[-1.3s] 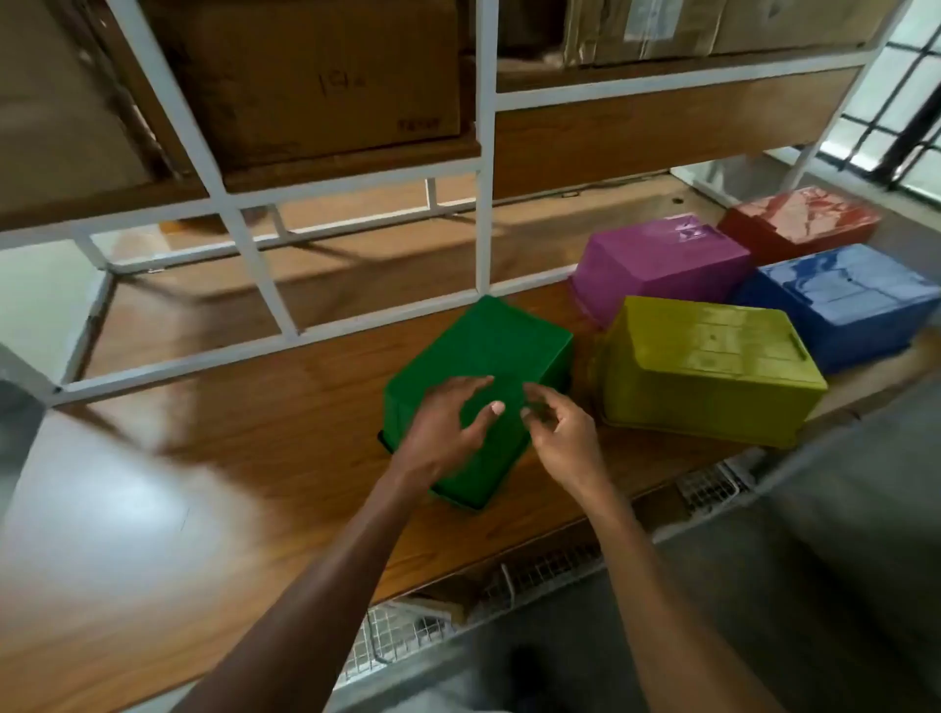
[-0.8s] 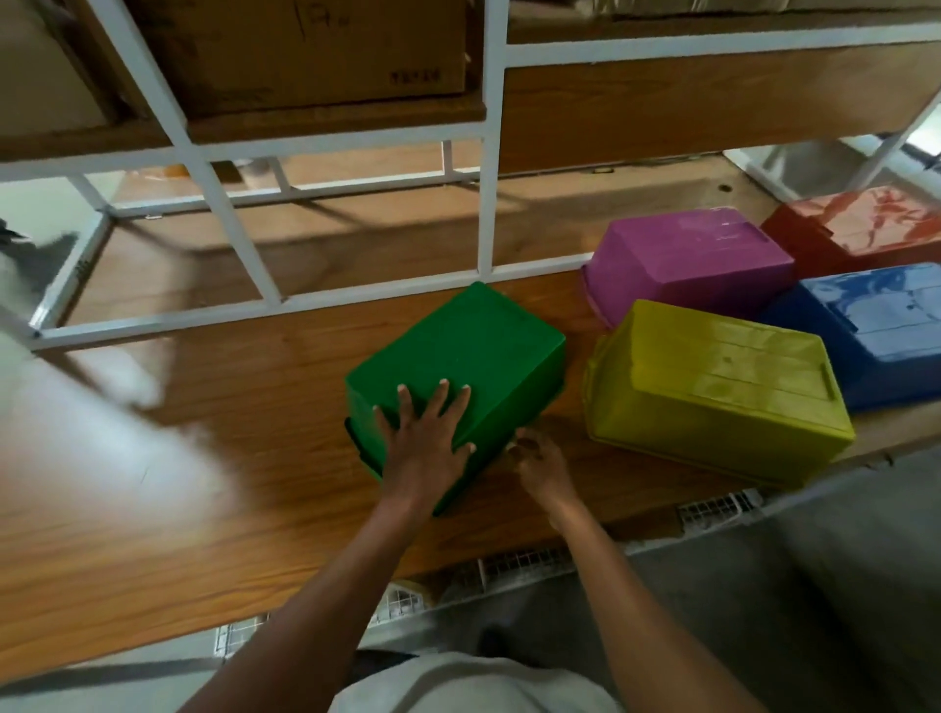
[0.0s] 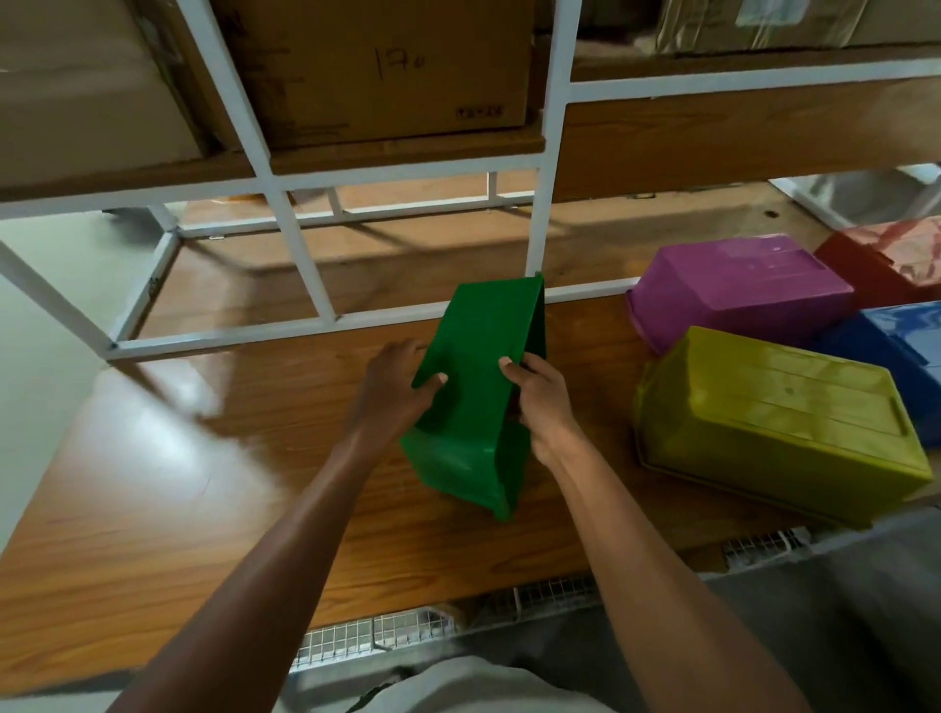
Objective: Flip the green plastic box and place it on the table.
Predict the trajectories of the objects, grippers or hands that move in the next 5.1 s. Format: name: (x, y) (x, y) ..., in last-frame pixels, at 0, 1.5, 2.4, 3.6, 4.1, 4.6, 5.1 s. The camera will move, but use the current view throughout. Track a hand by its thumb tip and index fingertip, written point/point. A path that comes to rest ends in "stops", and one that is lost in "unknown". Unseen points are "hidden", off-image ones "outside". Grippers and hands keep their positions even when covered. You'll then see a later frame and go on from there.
green plastic box: (475, 394) (394, 403) (206, 510) (120, 424) (127, 424) stops
left hand: (444, 373)/(430, 345) (306, 428)/(328, 415) (13, 600)/(48, 567) outside outside outside outside
right hand: (505, 362)/(496, 355) (474, 406)/(464, 392) (273, 506)/(270, 487) (118, 428)/(131, 407) (108, 435)/(128, 414) (105, 435)/(128, 413) (99, 437)/(122, 413)

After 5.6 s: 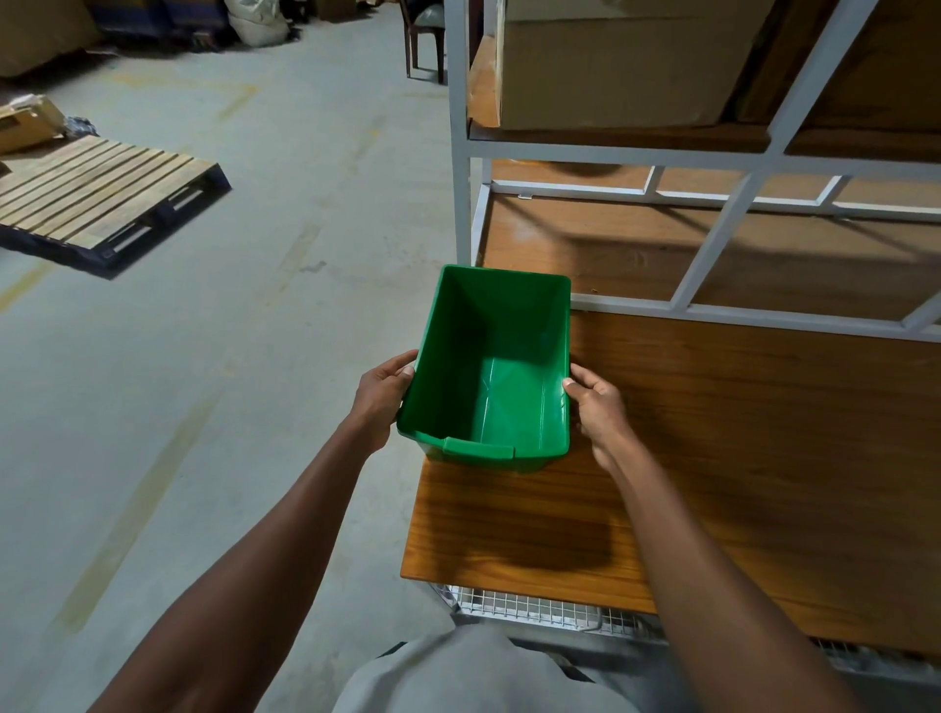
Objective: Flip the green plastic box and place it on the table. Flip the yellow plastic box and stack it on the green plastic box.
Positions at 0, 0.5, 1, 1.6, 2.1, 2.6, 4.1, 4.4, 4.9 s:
left hand: (404, 376)/(421, 356) (402, 378)/(420, 358) (433, 330)/(442, 319) (730, 495)/(758, 504) outside outside outside outside outside
right hand: (569, 387)/(570, 369) (571, 387)/(572, 368) (611, 397)/(613, 376) (912, 634)/(890, 607) outside outside outside outside outside

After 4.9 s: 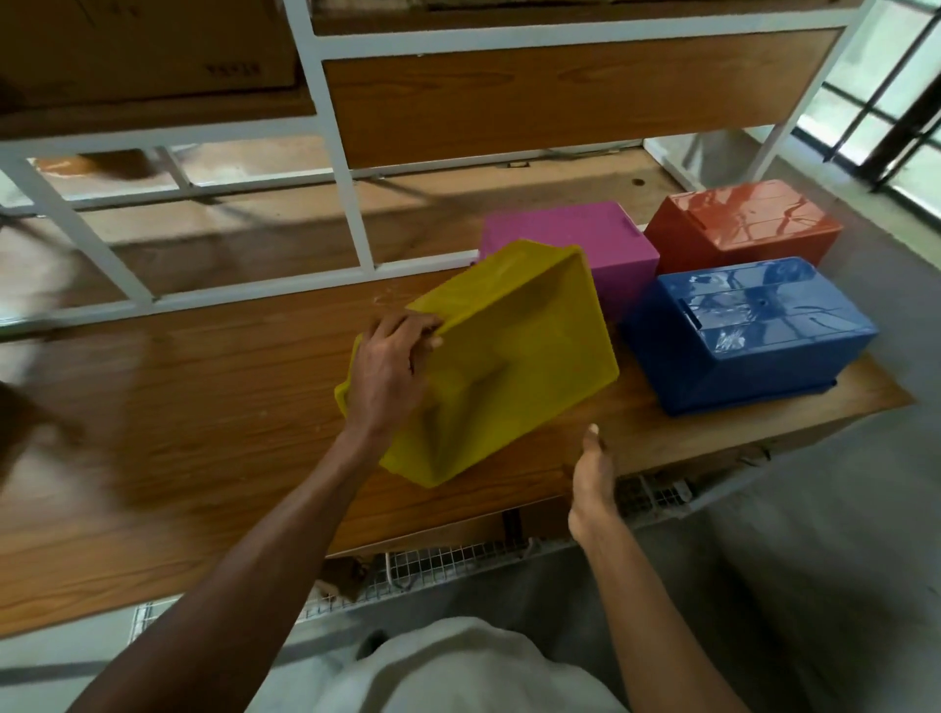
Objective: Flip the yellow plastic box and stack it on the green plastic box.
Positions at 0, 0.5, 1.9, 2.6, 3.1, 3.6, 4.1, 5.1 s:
yellow plastic box: (485, 360) (392, 351) (26, 500) outside outside outside outside outside
left hand: (429, 334)/(433, 323) (298, 348)/(296, 340) outside outside outside outside outside outside
right hand: (590, 427)/(590, 442) (480, 376)/(476, 364) (144, 408)/(121, 407) outside outside outside outside outside

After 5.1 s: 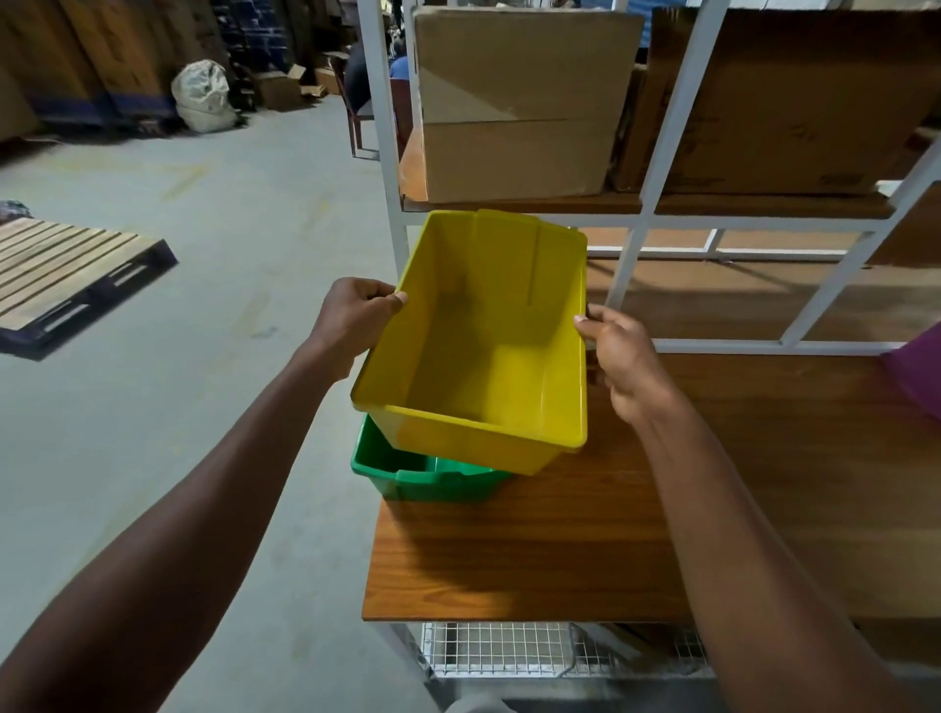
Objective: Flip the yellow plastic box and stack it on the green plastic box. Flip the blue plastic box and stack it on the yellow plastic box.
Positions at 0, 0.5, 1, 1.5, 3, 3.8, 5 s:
yellow plastic box: (479, 341) (442, 347) (439, 368) (440, 381) (510, 396) stops
left hand: (404, 283)/(403, 291) (343, 303)/(358, 312) (346, 337)/(363, 344) (354, 353)/(365, 364) (741, 504)/(760, 510) outside outside
right hand: (574, 320)/(574, 311) (523, 301)/(513, 311) (510, 328)/(500, 340) (505, 348)/(493, 358) (936, 639)/(928, 621) outside outside

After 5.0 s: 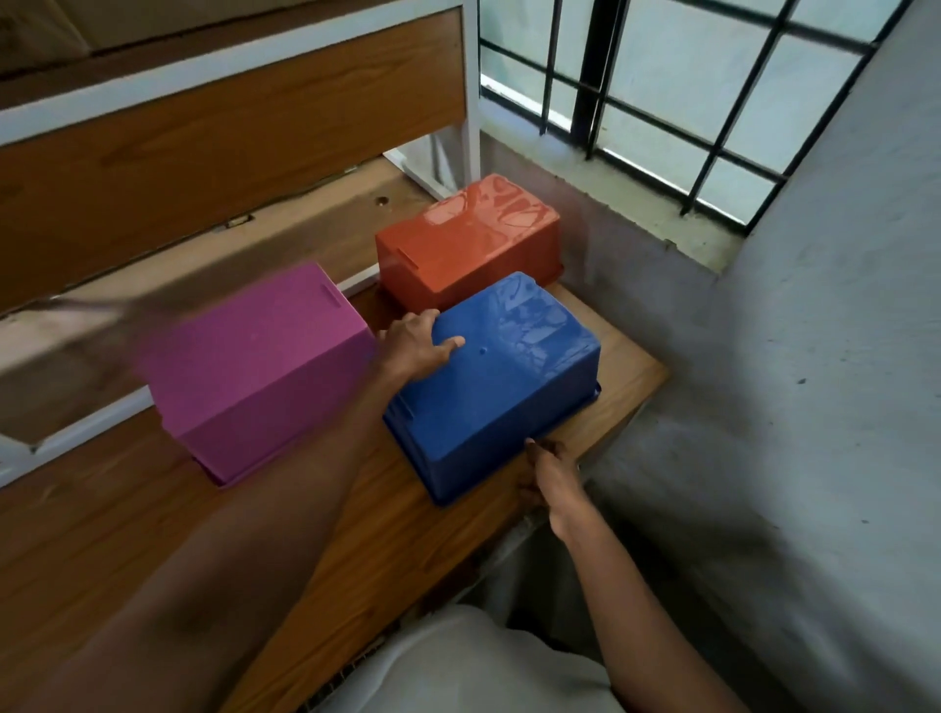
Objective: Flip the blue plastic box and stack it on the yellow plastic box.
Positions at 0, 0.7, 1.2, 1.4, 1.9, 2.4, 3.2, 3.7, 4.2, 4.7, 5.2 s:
blue plastic box: (496, 382) (496, 422) (484, 426) (484, 431) (434, 460) (407, 474) (366, 532) outside outside outside hidden
left hand: (461, 335)/(432, 317) (444, 372)/(436, 370) (402, 417)/(395, 407) (388, 445)/(385, 429) (385, 442)/(401, 441) (309, 481)/(319, 474) (245, 580)/(262, 557) outside outside unknown
right hand: (527, 441)/(533, 438) (560, 451)/(552, 441) (580, 434)/(569, 437) (552, 399)/(540, 406) (420, 419)/(412, 429) (454, 424)/(455, 411) (439, 455)/(426, 456) (202, 627)/(183, 638) outside outside unknown

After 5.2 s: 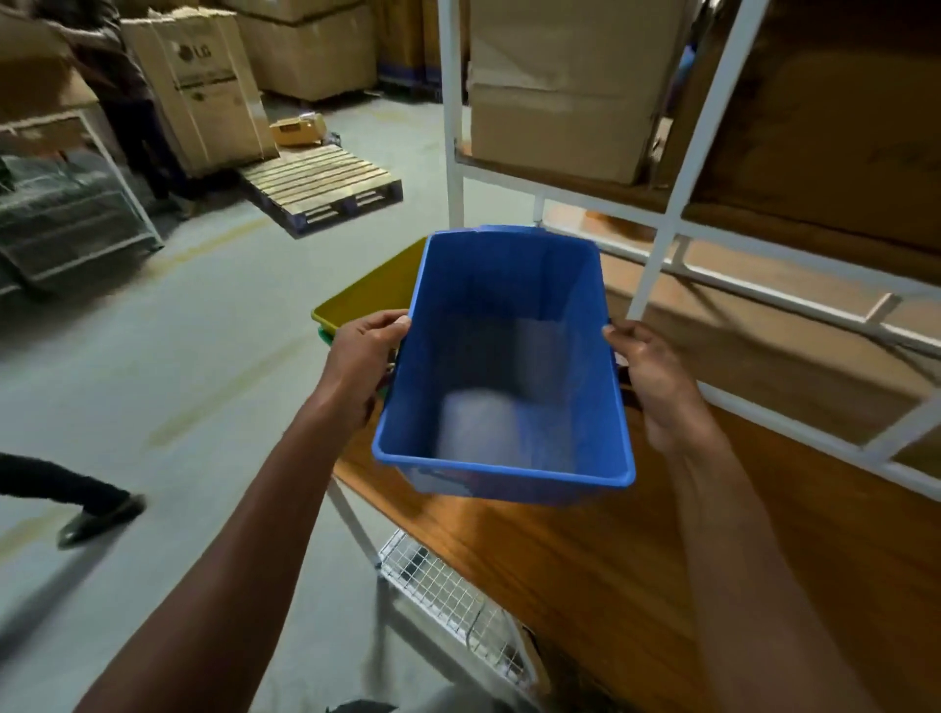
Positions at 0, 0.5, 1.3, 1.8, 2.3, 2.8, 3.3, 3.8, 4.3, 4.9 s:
blue plastic box: (504, 365) (422, 286) (411, 199) (398, 174) (354, 159) (375, 236) (376, 233) (389, 256) (401, 279) (402, 287)
left hand: (404, 318)/(421, 316) (364, 203)/(387, 218) (305, 221)/(340, 250) (366, 238)/(372, 258) (336, 195)/(336, 203) (339, 180)/(337, 197) (333, 181)/(345, 184) (348, 211)/(368, 211) (363, 241)/(381, 241) (362, 252)/(376, 254)
right hand: (606, 325)/(588, 333) (514, 282)/(516, 287) (454, 249)/(476, 261) (383, 236)/(414, 256) (372, 159)/(385, 184) (423, 187)/(406, 194) (435, 201)/(425, 203) (443, 231)/(436, 236) (448, 259)/(444, 265) (450, 285)/(450, 289)

